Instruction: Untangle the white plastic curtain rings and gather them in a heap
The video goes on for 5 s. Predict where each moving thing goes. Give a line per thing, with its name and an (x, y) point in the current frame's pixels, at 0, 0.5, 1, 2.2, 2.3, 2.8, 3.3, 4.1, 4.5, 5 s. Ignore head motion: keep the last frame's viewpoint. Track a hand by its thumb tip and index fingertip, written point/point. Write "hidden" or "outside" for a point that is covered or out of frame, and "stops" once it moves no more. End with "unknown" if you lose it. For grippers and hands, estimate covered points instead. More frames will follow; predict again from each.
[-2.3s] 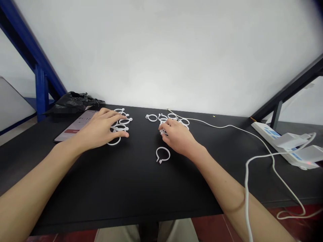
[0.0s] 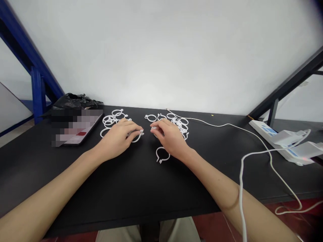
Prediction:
white plastic curtain ring: (155, 130) (154, 133) (143, 131) (140, 132) (140, 133) (144, 133) (129, 127) hidden hidden hidden
white plastic curtain ring: hidden hidden hidden hidden hidden hidden (159, 127) (143, 124) (144, 128) (149, 129)
left hand: (140, 131)/(143, 131) (144, 140)/(144, 134) (145, 135)/(146, 126) (146, 139)/(145, 128) (146, 138)/(144, 128) (151, 141)/(148, 129) (132, 131)/(131, 121) (143, 126)/(142, 130) (145, 130)/(144, 137) (145, 130)/(147, 136)
right hand: (153, 130)/(151, 128) (154, 127)/(155, 131) (148, 128)/(150, 128) (148, 132)/(145, 130) (148, 131)/(144, 130) (147, 128)/(148, 131) (159, 130)/(159, 126) (147, 131)/(145, 132) (152, 132)/(148, 124) (149, 132)/(147, 125)

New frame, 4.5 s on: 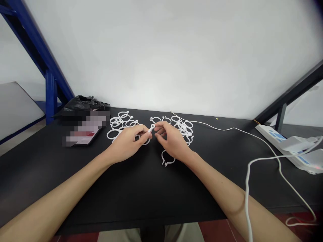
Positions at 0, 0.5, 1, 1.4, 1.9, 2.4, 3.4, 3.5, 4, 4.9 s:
white plastic curtain ring: (150, 130) (156, 132) (153, 130) (144, 128) (153, 134) (145, 131) (134, 139) stops
white plastic curtain ring: (146, 139) (150, 141) (153, 136) (164, 128) hidden hidden hidden hidden hidden hidden
white plastic curtain ring: hidden hidden hidden hidden hidden hidden (160, 126) (157, 125) (145, 132) (145, 134)
left hand: (152, 132)/(150, 139) (152, 133)/(153, 139) (151, 131)/(150, 138) (148, 129)/(146, 136) (152, 138)/(152, 143) (146, 138)/(144, 139) (132, 144)/(136, 140) (132, 143)/(135, 139) (150, 140)/(148, 127) (149, 139)/(149, 127)
right hand: (158, 135)/(154, 127) (156, 134)/(153, 128) (155, 135)/(155, 127) (165, 124)/(165, 122) (156, 131)/(154, 131) (158, 129)/(157, 125) (164, 130)/(162, 131) (163, 129)/(159, 130) (154, 135)/(149, 134) (155, 131)/(151, 133)

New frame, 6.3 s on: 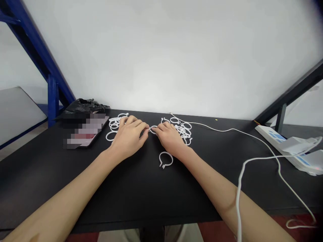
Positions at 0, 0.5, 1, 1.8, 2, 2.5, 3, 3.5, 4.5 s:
white plastic curtain ring: (154, 129) (153, 131) (152, 136) (122, 125) hidden hidden hidden hidden hidden
white plastic curtain ring: (165, 122) (165, 122) (165, 122) (166, 122) (166, 125) (151, 125) (149, 137) (138, 126) hidden
left hand: (148, 129)/(148, 130) (155, 137)/(153, 125) (155, 141)/(155, 130) (128, 126)/(125, 119) (125, 125)/(125, 117) (147, 125)/(149, 123) (155, 142)/(152, 132) (143, 129)/(140, 122) (150, 141)/(156, 140)
right hand: (158, 132)/(152, 129) (154, 135)/(153, 135) (154, 131)/(154, 134) (167, 129)/(165, 122) (167, 131)/(163, 129) (154, 131)/(150, 132) (152, 132)/(151, 134) (161, 126)/(160, 123) (175, 129)/(178, 127)

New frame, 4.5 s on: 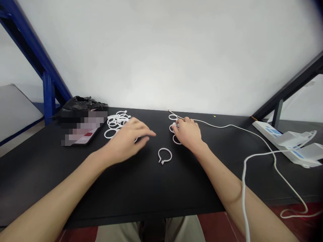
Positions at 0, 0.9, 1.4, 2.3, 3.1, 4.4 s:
white plastic curtain ring: (165, 155) (154, 140) (152, 135) (152, 130) (127, 125) hidden
white plastic curtain ring: hidden hidden hidden hidden (166, 127) (148, 126)
left hand: (149, 137)/(155, 136) (153, 143)/(151, 145) (151, 137)/(150, 137) (154, 133)/(154, 133) (134, 124)/(135, 126) (148, 122)/(148, 125)
right hand: (174, 125)/(177, 123) (154, 131)/(152, 134) (157, 129)/(151, 129) (157, 124)/(155, 125) (169, 133)/(168, 133) (144, 143)/(152, 132)

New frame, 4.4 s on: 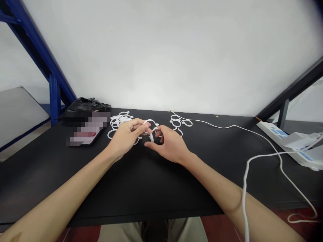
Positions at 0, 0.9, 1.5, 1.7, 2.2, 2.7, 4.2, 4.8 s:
white plastic curtain ring: (150, 126) (153, 129) (154, 132) (154, 131) (149, 126) (134, 125) hidden hidden
white plastic curtain ring: hidden hidden hidden hidden hidden (166, 135) (153, 134) (146, 131)
left hand: (150, 123)/(150, 126) (153, 127)/(153, 127) (155, 130)/(154, 131) (154, 130)/(153, 129) (147, 125)/(145, 125) (131, 129)/(138, 130) (156, 140)/(158, 131) (148, 133)/(151, 121)
right hand: (147, 143)/(155, 133) (159, 128)/(158, 127) (161, 125)/(160, 130) (161, 125)/(159, 130) (164, 122)/(160, 126) (162, 136)/(163, 134) (157, 136)/(157, 134) (161, 130)/(160, 124)

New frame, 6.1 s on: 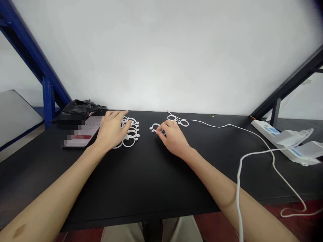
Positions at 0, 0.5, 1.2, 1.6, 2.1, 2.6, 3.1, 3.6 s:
white plastic curtain ring: (157, 128) (147, 132) (130, 120) hidden hidden hidden hidden hidden
white plastic curtain ring: hidden hidden (168, 137) (168, 137) (161, 135) (150, 137) (153, 134) (138, 126)
left hand: (132, 120)/(130, 113) (152, 137)/(152, 125) (136, 120)/(133, 113) (131, 118)/(128, 112) (157, 139)/(156, 133) (149, 132)/(154, 128) (155, 138)/(155, 129) (141, 128)/(140, 121)
right hand: (158, 132)/(157, 133) (148, 135)/(149, 129) (160, 127)/(161, 124) (165, 132)/(167, 131) (163, 130)/(161, 130) (152, 132)/(153, 134) (156, 129)/(157, 133) (168, 125)/(169, 124)

